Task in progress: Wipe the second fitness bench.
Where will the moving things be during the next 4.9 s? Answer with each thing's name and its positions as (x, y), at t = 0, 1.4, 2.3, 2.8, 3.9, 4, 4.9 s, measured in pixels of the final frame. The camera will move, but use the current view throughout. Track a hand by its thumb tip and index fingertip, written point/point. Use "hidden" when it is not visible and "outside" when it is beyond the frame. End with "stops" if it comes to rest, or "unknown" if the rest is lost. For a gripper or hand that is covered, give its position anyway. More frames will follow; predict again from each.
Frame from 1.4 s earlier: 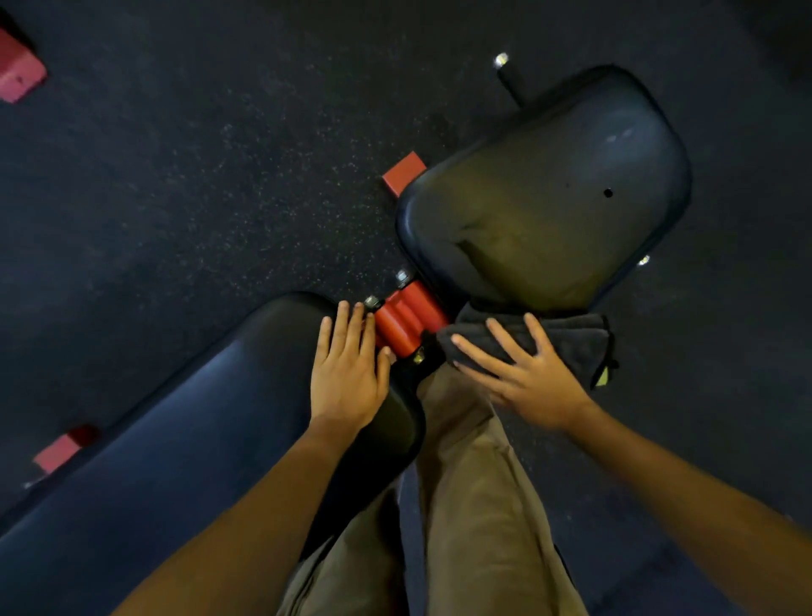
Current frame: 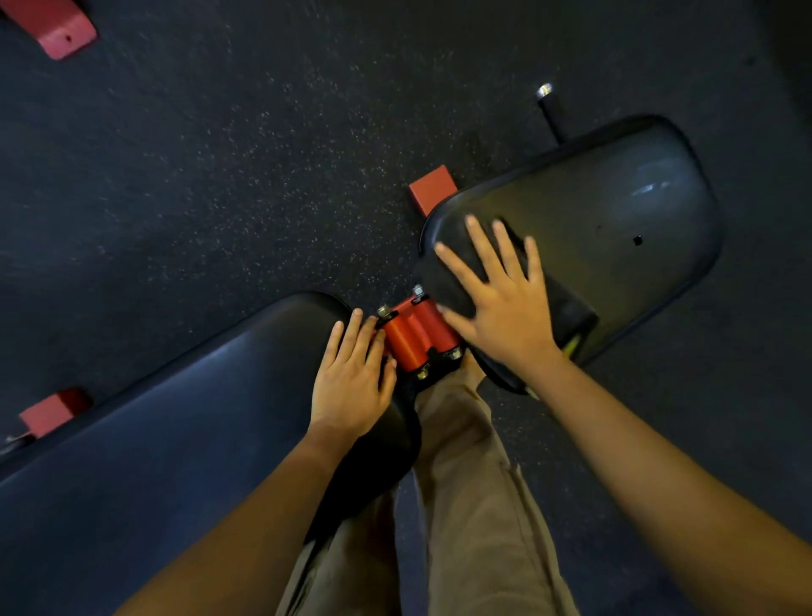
dark grey cleaning cloth with green underside: (514, 298) (716, 237) (690, 201) (646, 189) (582, 253) (597, 282) (515, 246)
left hand: (388, 359)/(372, 337) (579, 213)/(535, 177) (574, 217)/(534, 179) (571, 216)/(534, 179) (498, 292)/(453, 259) (496, 299)/(448, 268) (495, 331)/(449, 302)
right hand: (440, 298)/(444, 237) (667, 212)/(690, 159) (616, 205)/(625, 147) (590, 177)/(604, 116) (516, 254)/(513, 192) (545, 304)/(529, 248) (455, 257)/(444, 201)

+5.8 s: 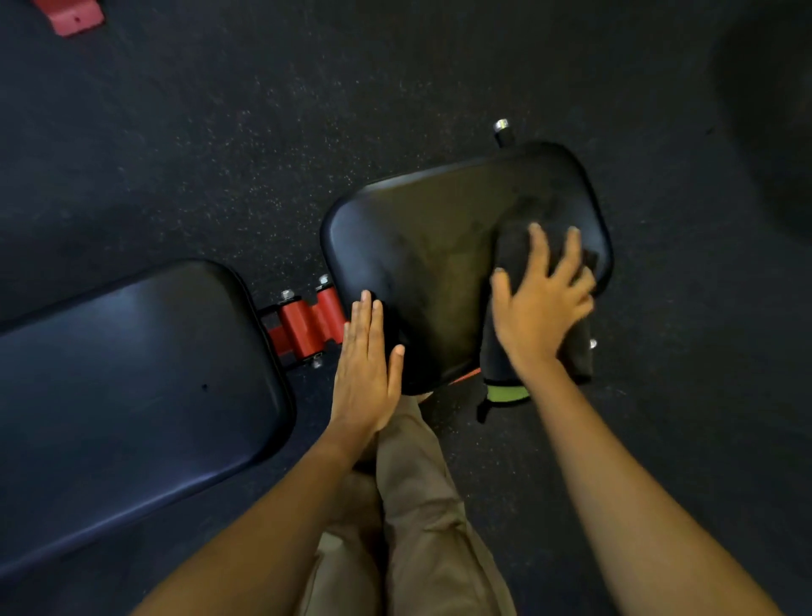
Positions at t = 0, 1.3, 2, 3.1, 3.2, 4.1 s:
dark grey cleaning cloth with green underside: (535, 318) (561, 181) (547, 179) (374, 233) (374, 255) (417, 382)
left hand: (398, 340)/(371, 297) (475, 229)/(447, 193) (472, 230)/(449, 191) (324, 356)/(306, 322) (302, 378)/(288, 342) (299, 386)/(288, 355)
right hand: (495, 271)/(532, 229) (498, 133)/(518, 98) (490, 116)/(510, 111) (299, 251)/(306, 213) (307, 292)/(308, 252) (371, 398)/(352, 365)

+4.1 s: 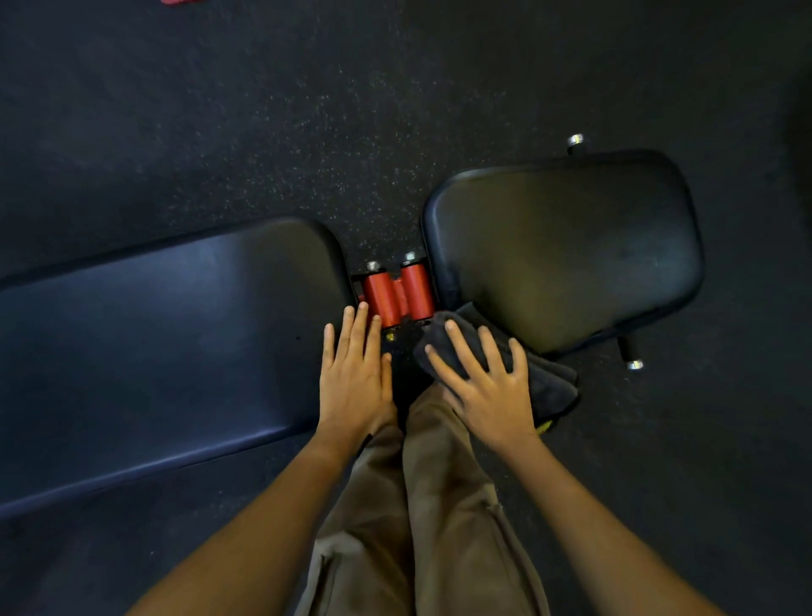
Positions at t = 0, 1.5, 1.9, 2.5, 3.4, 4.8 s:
dark grey cleaning cloth with green underside: (497, 366) (691, 272) (690, 276) (670, 253) (563, 286) (501, 350)
left hand: (385, 352)/(372, 322) (585, 232)/(566, 193) (571, 228)/(553, 189) (558, 232)/(541, 197) (460, 286)/(441, 245) (376, 351)/(367, 314)
right hand: (446, 376)/(435, 340) (669, 210)/(723, 186) (644, 255)/(668, 212) (627, 206)/(656, 170) (505, 296)/(500, 242) (455, 378)/(439, 323)

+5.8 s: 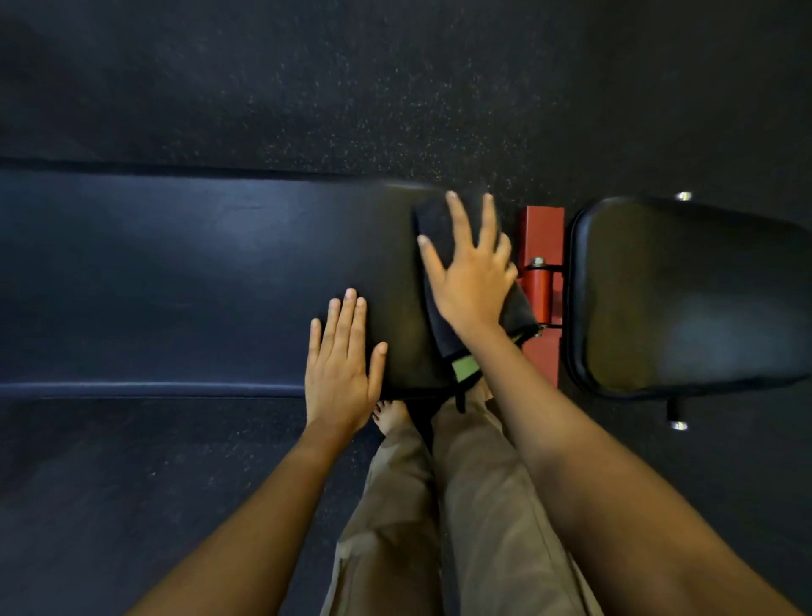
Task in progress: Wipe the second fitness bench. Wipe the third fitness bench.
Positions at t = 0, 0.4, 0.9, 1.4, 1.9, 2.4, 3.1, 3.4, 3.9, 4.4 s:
dark grey cleaning cloth with green underside: (472, 282) (452, 337) (447, 341) (446, 323) (461, 220) (488, 239) (464, 376) (426, 397) (310, 400) hidden
left hand: (379, 338)/(355, 297) (377, 336)/(356, 297) (376, 337)/(356, 296) (376, 331)/(355, 294) (407, 228)/(388, 193) (420, 245)/(403, 208) (383, 333)/(379, 292) (331, 379)/(330, 340) (198, 330)/(213, 281) unknown
right hand: (422, 240)/(451, 196) (389, 310)/(400, 261) (381, 322)/(394, 271) (380, 321)/(387, 273) (405, 160)/(425, 151) (449, 170)/(462, 154) (466, 326)/(503, 309) (426, 357)/(472, 340) (295, 347)/(343, 287) unknown

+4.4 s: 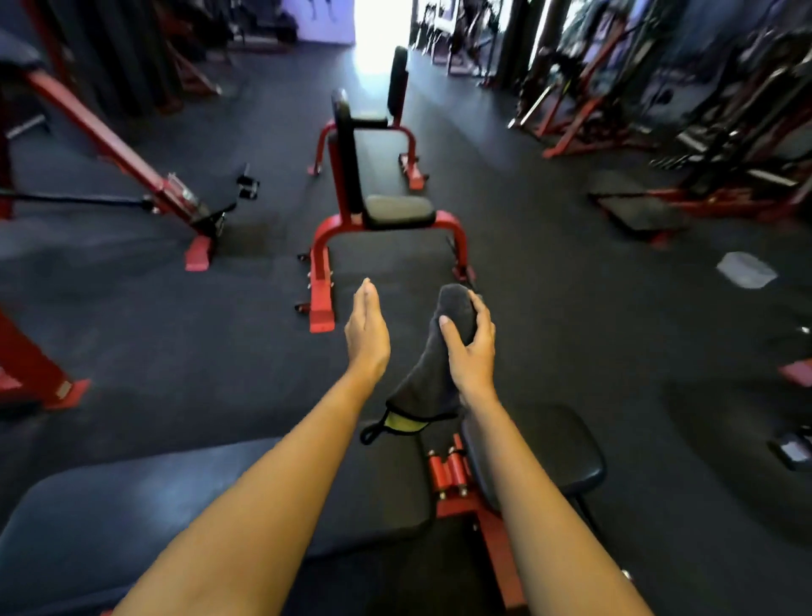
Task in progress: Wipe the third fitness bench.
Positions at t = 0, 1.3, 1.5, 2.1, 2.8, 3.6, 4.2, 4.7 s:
dark grey cleaning cloth with green underside: (435, 362) outside outside (750, 163) (575, 122) (429, 101) (357, 100) (352, 95)
left hand: (368, 286)/(367, 277) outside outside (732, 117)/(705, 118) (568, 82)/(548, 82) (408, 69)/(396, 70) (343, 87)/(335, 90) (345, 93)/(332, 96)
right hand: (443, 319)/(467, 293) outside outside (751, 130)/(748, 113) (574, 94)/(565, 81) (420, 81)/(413, 71) (345, 99)/(334, 90) (337, 86)/(332, 89)

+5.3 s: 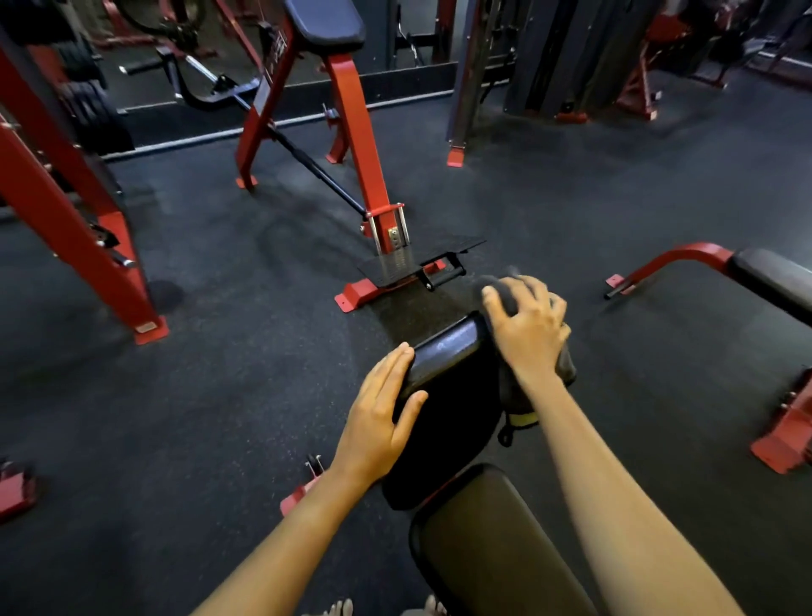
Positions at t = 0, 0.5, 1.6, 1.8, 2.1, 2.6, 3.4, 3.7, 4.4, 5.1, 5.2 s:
dark grey cleaning cloth with green underside: (525, 349) (525, 347) (514, 359) (517, 356) (488, 368) (485, 387) (463, 421) (466, 423) (499, 413) (502, 430) (518, 410)
left hand: (424, 389)/(410, 346) (424, 388)/(410, 346) (424, 389)/(410, 346) (423, 389)/(410, 345) (425, 390)/(404, 348) (414, 421)/(397, 384) (407, 440)/(392, 388) (398, 438)/(395, 407) (403, 435)/(388, 424) (443, 433)/(439, 413) (453, 426)/(452, 396)
right hand: (484, 288)/(496, 283) (483, 294)/(496, 287) (473, 318)/(490, 299) (479, 312)/(497, 297) (438, 349)/(453, 319) (443, 377)/(471, 338) (419, 415)/(451, 374) (427, 416)/(455, 379) (476, 402)/(505, 356) (465, 424)/(481, 403) (501, 395)/(526, 363)

